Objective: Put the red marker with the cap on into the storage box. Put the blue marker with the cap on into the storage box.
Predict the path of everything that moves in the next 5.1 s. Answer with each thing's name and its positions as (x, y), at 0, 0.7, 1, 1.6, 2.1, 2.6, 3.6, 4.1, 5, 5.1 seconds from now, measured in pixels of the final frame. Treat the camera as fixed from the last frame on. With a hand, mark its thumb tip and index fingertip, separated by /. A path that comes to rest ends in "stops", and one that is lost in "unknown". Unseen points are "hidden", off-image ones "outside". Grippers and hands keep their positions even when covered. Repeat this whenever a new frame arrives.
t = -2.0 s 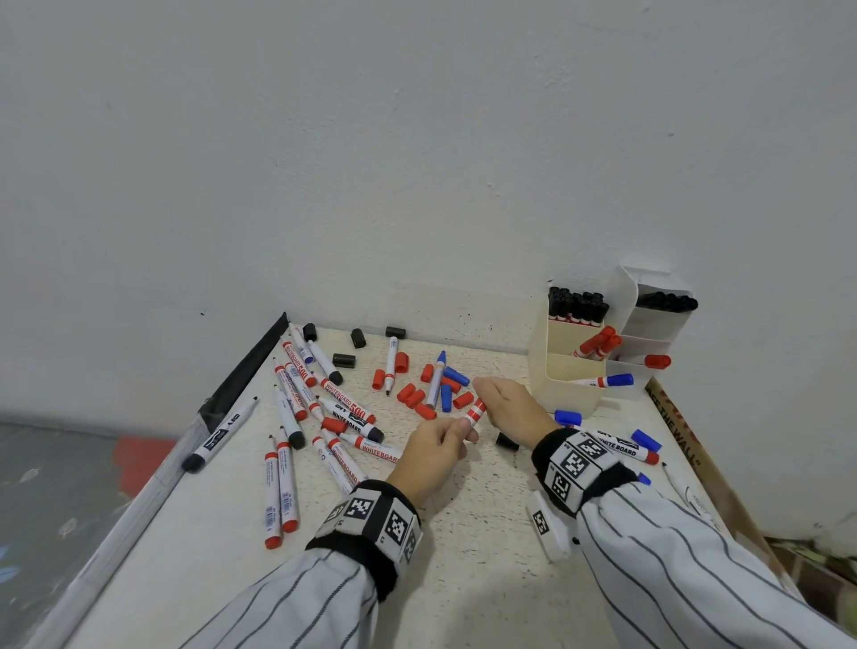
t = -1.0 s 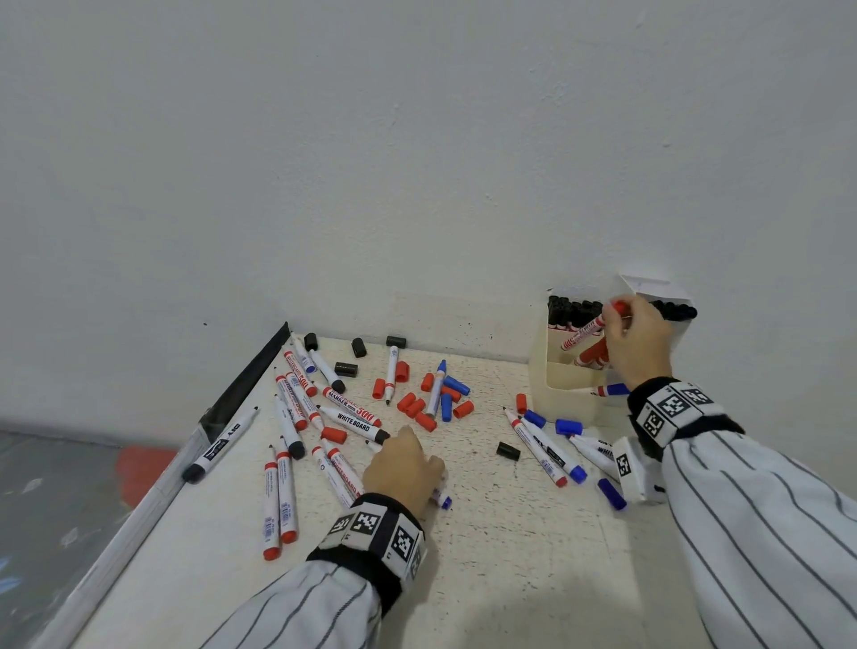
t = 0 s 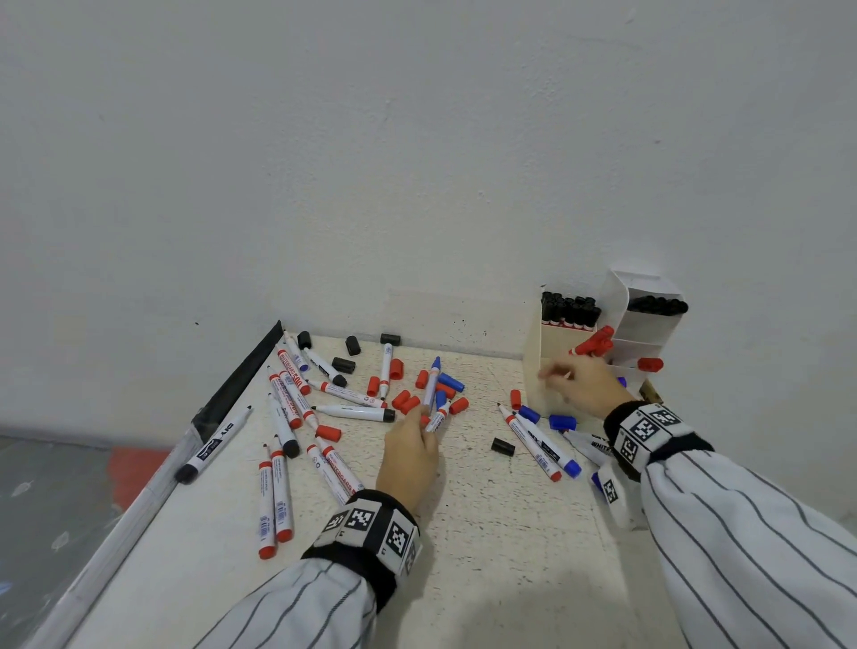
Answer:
blue marker with red-banded white barrel: (437, 419) (433, 428) (448, 413) (458, 425) (475, 442) (541, 422) (652, 414) (681, 402) (605, 370) (605, 370)
narrow blue marker cap: (529, 413) (537, 415) (516, 381) (498, 396) (506, 423) (558, 410) (679, 387) (720, 389) (614, 356) (616, 356)
blue whiteboard marker with black label: (588, 448) (588, 448) (588, 448) (588, 448) (588, 448) (588, 448) (588, 448) (588, 448) (578, 421) (576, 414)
left hand: (429, 425)/(428, 401) (433, 419)/(435, 416) (440, 424)/(441, 414) (444, 430)/(453, 419) (475, 457)/(473, 434) (519, 422)/(520, 407) (618, 435)/(618, 465) (613, 478)/(609, 455) (597, 440)/(581, 446) (593, 435)/(583, 441)
right hand: (552, 372)/(539, 374) (536, 413)/(526, 406) (527, 377)/(515, 371) (510, 389)/(492, 388) (498, 395)/(519, 429) (562, 385)/(563, 413) (679, 366)/(671, 389) (716, 378)/(709, 381) (623, 362)/(610, 348) (644, 364)/(633, 357)

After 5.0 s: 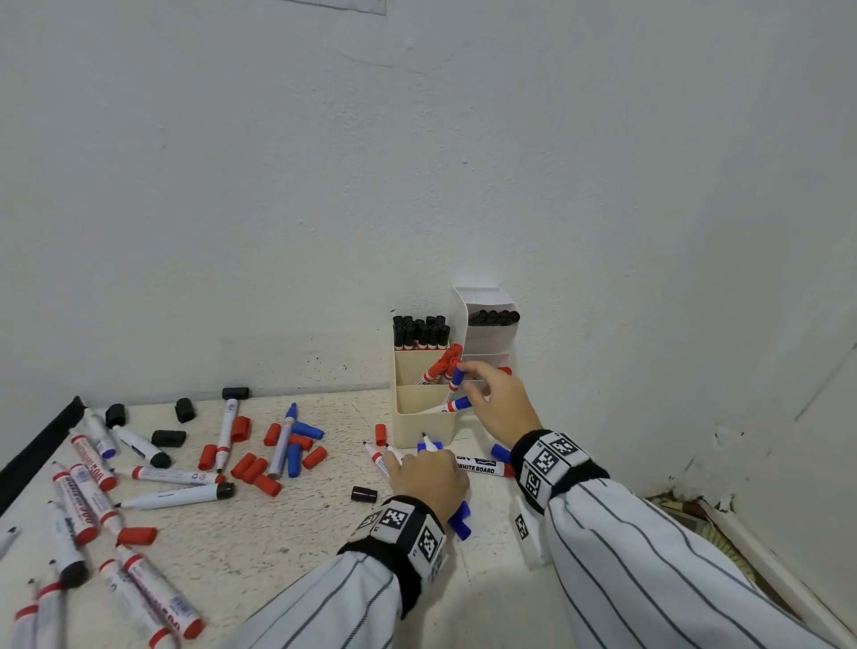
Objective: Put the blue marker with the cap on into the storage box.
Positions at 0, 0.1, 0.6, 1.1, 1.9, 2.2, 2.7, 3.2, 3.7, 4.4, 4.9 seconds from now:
blue whiteboard marker with black label: (433, 451) (430, 444) (391, 425) (376, 464) (317, 498) (301, 513) (304, 510) (299, 507) (307, 506) (310, 511) (335, 497)
wide blue marker cap: (501, 454) (501, 454) (502, 455) (490, 419) (377, 451) (339, 485) (339, 486) (333, 488) (336, 490) (337, 496) (366, 479)
left hand: (456, 464)/(446, 472) (452, 460)/(446, 468) (403, 442)/(406, 434) (388, 467)/(385, 451) (333, 497)/(334, 466) (329, 513)/(327, 483) (325, 501)/(329, 487) (326, 491)/(318, 515) (330, 485)/(328, 514) (333, 484)/(338, 513) (364, 475)/(360, 508)
right hand: (469, 380)/(457, 367) (488, 378)/(479, 372) (510, 448)/(495, 440) (485, 419)/(485, 413) (383, 449)/(380, 436) (347, 470)/(345, 470) (335, 451)/(339, 476) (336, 453)/(337, 470) (338, 457)/(342, 472) (341, 457)/(343, 477) (364, 446)/(364, 466)

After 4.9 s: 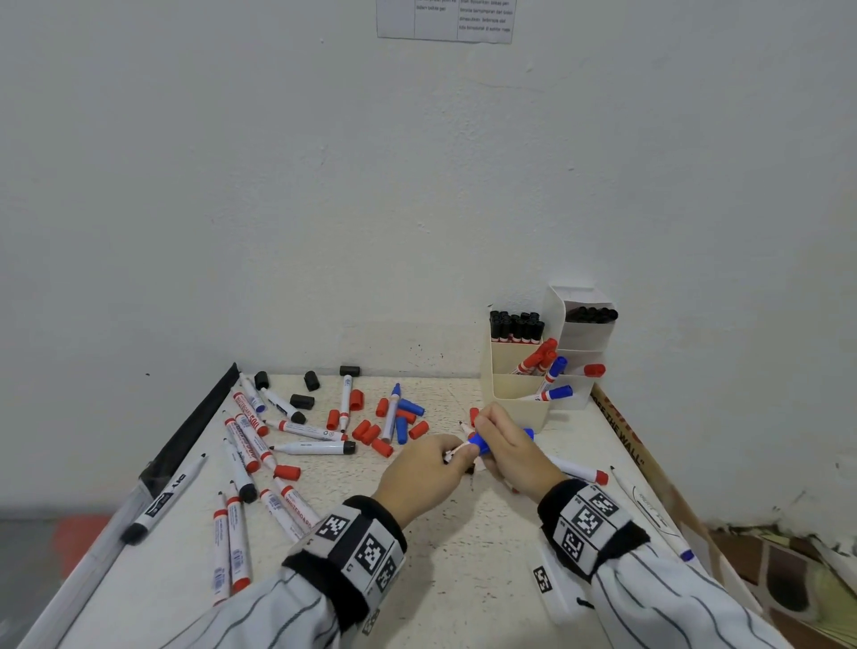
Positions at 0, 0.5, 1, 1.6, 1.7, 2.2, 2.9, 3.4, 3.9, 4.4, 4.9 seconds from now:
blue whiteboard marker with black label: (458, 451) (602, 350) (567, 365) hidden hidden hidden hidden hidden hidden hidden hidden
wide blue marker cap: (478, 443) (643, 330) (586, 365) (564, 366) stops
blue whiteboard marker with black label: hidden (503, 450) (477, 437) (467, 438) (464, 440) (448, 435) (430, 437) (421, 449) (407, 451) (394, 454) (387, 458)
wide blue marker cap: (528, 434) (528, 434) (528, 434) (528, 434) (528, 434) (520, 433) (498, 411) (457, 406) (441, 421) (430, 435) (415, 444)
left hand: (476, 440)/(472, 467) (541, 477)/(524, 462) (510, 468)/(497, 463) (494, 473)/(484, 464) (492, 473)/(484, 464) (476, 463)/(457, 450) (437, 455)/(421, 454) (420, 468)/(412, 455) (404, 467)/(402, 454) (400, 446)/(399, 444) (402, 450)/(397, 448)
right hand: (474, 417)/(475, 433) (627, 328)/(632, 317) (590, 371)/(584, 360) (584, 374)/(575, 362) (592, 374)/(584, 369) (529, 438)/(507, 425) (493, 414)/(484, 402) (459, 409)/(456, 396) (452, 423)/(437, 409) (414, 422)/(416, 413) (410, 415)/(415, 434)

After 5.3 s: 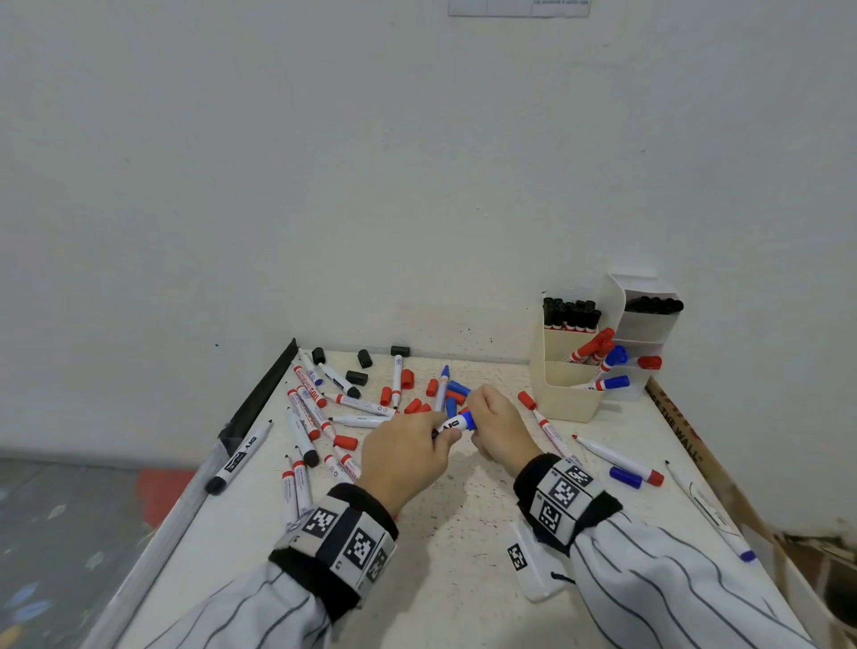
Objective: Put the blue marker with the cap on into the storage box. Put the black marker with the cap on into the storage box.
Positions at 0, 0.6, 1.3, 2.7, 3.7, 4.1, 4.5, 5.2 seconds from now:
blue whiteboard marker with black label: (451, 426) (455, 423) (460, 430) (621, 356) hidden hidden hidden hidden
wide blue marker cap: (469, 420) (471, 418) (473, 425) (635, 356) (624, 358) stops
black whiteboard marker with white barrel: (359, 420) (359, 420) (359, 420) (401, 447) (356, 387) (299, 407) stops
narrow black marker cap: (494, 448) (494, 448) (494, 448) (494, 448) (494, 448) (489, 416) (509, 391) (509, 391)
left hand: (459, 418)/(451, 417) (465, 413)/(454, 439) (472, 421)/(458, 424) (415, 420)/(404, 425) (354, 387)/(353, 384) (303, 403)/(292, 399) (295, 408)/(284, 402) (298, 405)/(293, 400)
right hand: (470, 393)/(470, 410) (472, 387)/(475, 404) (472, 398)/(475, 417) (632, 360)/(637, 347) (511, 396)/(502, 391) (491, 424)/(480, 417) (433, 374)/(428, 360) (362, 385)/(356, 382)

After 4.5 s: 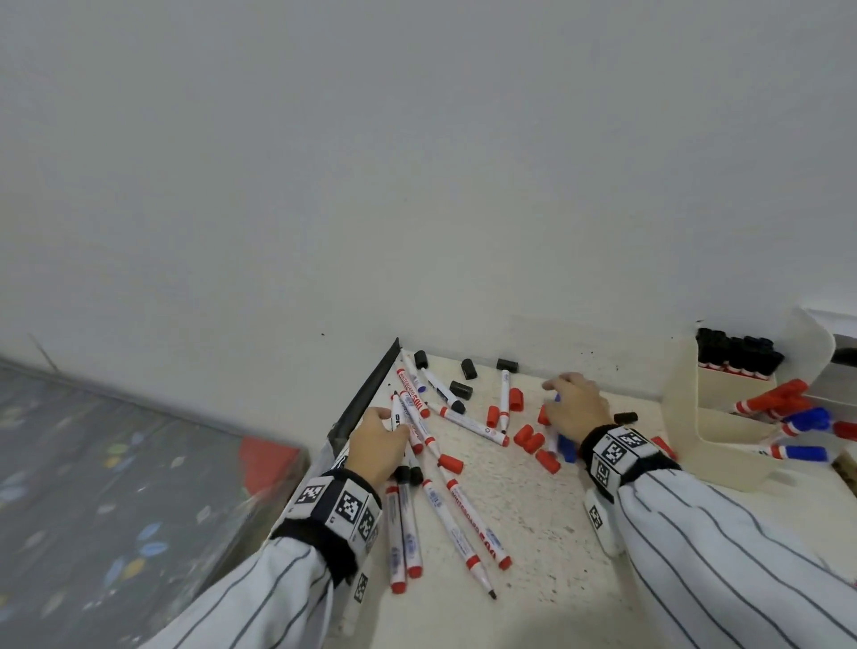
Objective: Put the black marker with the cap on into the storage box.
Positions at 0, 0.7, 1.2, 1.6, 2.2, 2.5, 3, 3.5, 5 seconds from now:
black whiteboard marker with white barrel: (399, 422) (404, 418) (437, 420) (489, 445) (529, 464) (540, 472) (579, 473) (598, 476) (564, 450)
black marker cap: (461, 389) (469, 402) (483, 381) (509, 426) (554, 446) (565, 459) (601, 463) (616, 472) (610, 423)
left hand: (406, 421)/(394, 411) (409, 418)/(403, 411) (436, 427)/(435, 412) (486, 445)/(491, 427) (533, 465)/(532, 448) (549, 474)/(545, 456) (585, 471)/(584, 444) (611, 468)/(602, 470) (472, 410)/(469, 430)
right hand: (553, 402)/(546, 384) (470, 401)/(462, 396) (493, 377)/(474, 373) (525, 425)/(511, 424) (552, 444)/(542, 435) (559, 441)/(561, 450) (598, 433)/(616, 470) (613, 449)/(620, 475) (593, 404)/(591, 424)

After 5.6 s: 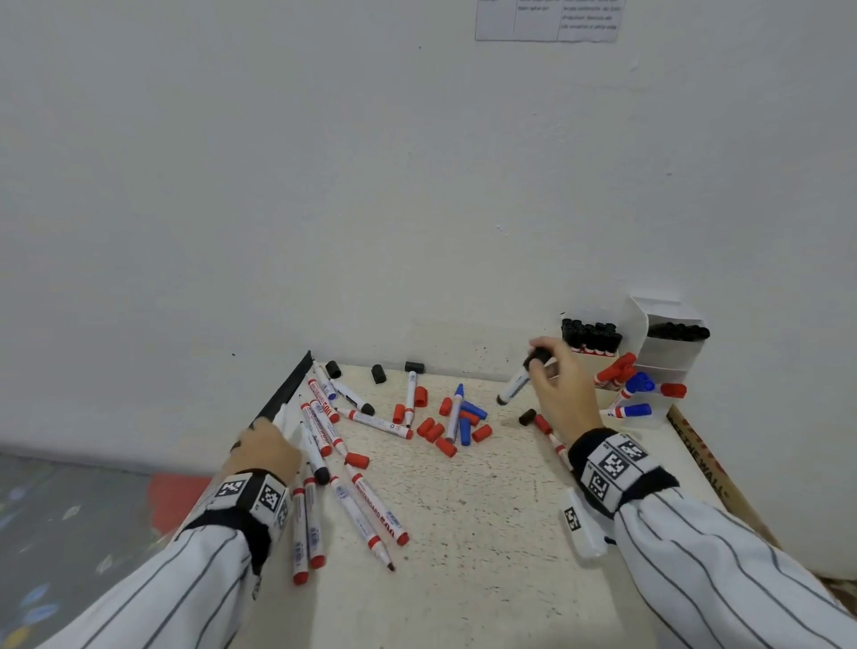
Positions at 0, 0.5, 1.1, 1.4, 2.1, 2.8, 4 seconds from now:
black whiteboard marker with white barrel: (516, 384) (690, 354) (658, 361) stops
black marker cap: (538, 356) (732, 347) (682, 363) stops
black whiteboard marker with white barrel: (277, 422) (474, 421) (493, 437) (494, 439) (443, 407) (336, 393) (390, 398)
black marker cap: (415, 367) (415, 367) (415, 367) (415, 367) (415, 367) (408, 364) (439, 344)
left hand: (282, 450)/(269, 440) (482, 417)/(469, 413) (499, 437)/(485, 426) (497, 435)/(486, 425) (448, 412)/(441, 401) (342, 398)/(341, 392) (394, 407)/(391, 394)
right hand: (532, 360)/(526, 342) (720, 350)/(713, 339) (688, 370)/(685, 362) (689, 370)/(690, 359) (517, 396)/(498, 391) (412, 382)/(404, 367) (435, 344)/(433, 330)

